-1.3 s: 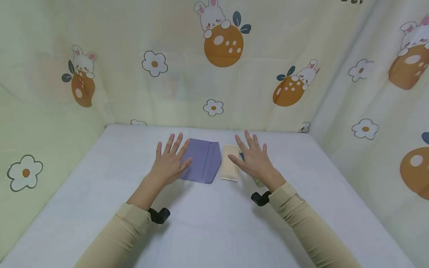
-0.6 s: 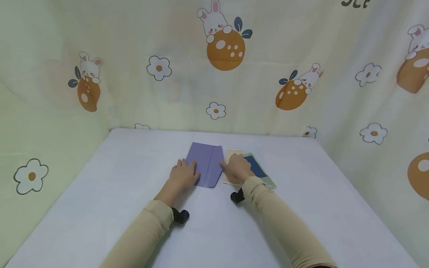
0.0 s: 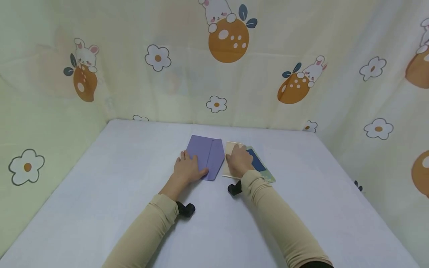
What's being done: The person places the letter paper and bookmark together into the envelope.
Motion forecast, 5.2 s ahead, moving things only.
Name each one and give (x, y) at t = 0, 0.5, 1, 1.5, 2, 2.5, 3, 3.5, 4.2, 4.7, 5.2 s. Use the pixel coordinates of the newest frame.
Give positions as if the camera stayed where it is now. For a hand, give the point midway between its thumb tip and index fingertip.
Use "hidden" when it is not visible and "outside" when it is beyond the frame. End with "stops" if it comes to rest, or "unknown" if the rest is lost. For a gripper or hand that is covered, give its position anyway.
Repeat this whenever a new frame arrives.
cream folded letter paper: (231, 159) (230, 161) (236, 145) (238, 158) (237, 155) (232, 150) (230, 153) (221, 157) (216, 161) (215, 161) (213, 162)
right hand: (237, 153) (240, 154) (247, 133) (241, 147) (242, 150) (236, 137) (236, 143) (232, 153) (227, 152) (224, 150) (222, 152)

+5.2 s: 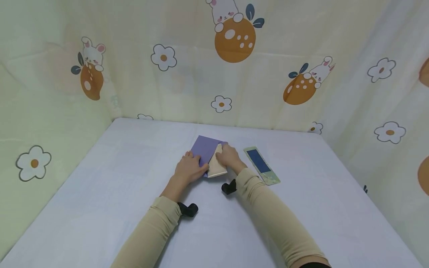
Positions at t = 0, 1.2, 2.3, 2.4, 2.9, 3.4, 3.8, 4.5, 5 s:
right hand: (226, 152) (228, 156) (227, 156) (226, 155) (227, 158) (222, 161) (223, 159) (225, 155) (258, 155)

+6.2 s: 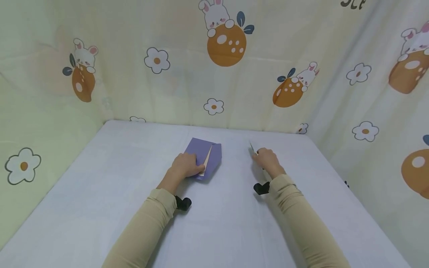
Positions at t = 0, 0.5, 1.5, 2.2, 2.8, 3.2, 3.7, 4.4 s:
green and blue bookmark: (254, 154) (255, 157) (223, 159) (223, 151) (207, 150) (210, 161) (213, 170) (211, 168)
right hand: (262, 155) (265, 148) (232, 150) (232, 142) (227, 143) (228, 153) (227, 159) (221, 154)

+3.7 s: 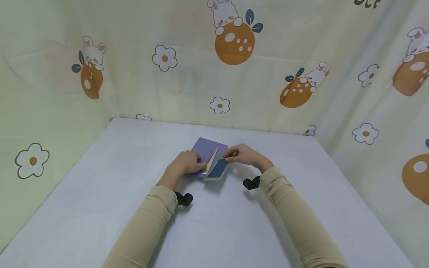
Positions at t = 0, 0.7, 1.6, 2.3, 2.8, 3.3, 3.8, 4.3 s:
right hand: (231, 158) (225, 152) (226, 149) (227, 161) (225, 166) (225, 164) (229, 167) (229, 164)

